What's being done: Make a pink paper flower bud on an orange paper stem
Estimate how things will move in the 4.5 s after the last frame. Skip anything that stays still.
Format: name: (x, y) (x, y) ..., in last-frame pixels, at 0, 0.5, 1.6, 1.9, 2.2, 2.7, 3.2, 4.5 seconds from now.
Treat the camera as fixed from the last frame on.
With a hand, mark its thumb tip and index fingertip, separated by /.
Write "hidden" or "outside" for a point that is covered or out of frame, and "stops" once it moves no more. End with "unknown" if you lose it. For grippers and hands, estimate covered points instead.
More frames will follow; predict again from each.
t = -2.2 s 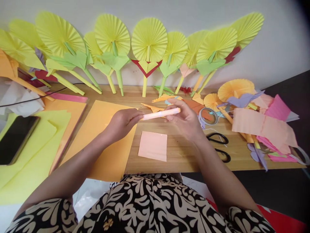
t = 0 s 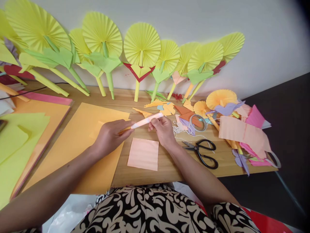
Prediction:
pink paper bud on orange stem: (137, 125) (136, 129) (138, 132) (138, 132) (138, 133) (139, 132) (140, 133) (144, 131)
left hand: (132, 128)/(134, 125) (134, 129)/(133, 139) (137, 133)/(134, 142) (138, 133)/(139, 139) (139, 135)/(134, 141) (138, 135)/(136, 140) (139, 133)/(135, 143) (141, 141)/(141, 146)
right hand: (152, 117)/(150, 120) (158, 114)/(155, 116) (147, 123)/(144, 121) (155, 116)/(149, 117) (159, 114)/(151, 119) (170, 109)/(154, 116) (161, 112)/(154, 116) (148, 122)/(146, 118)

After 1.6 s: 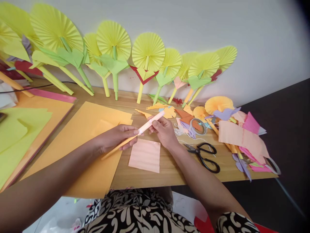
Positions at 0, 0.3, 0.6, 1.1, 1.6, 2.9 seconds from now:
left hand: (141, 131)/(136, 140) (141, 131)/(141, 139) (142, 134)/(137, 140) (141, 134)/(139, 139) (143, 131)/(138, 142) (144, 139)/(144, 145)
right hand: (152, 121)/(148, 120) (159, 115)/(153, 116) (162, 113)/(155, 118) (174, 108)/(157, 115) (164, 111)/(157, 116) (152, 120)/(150, 117)

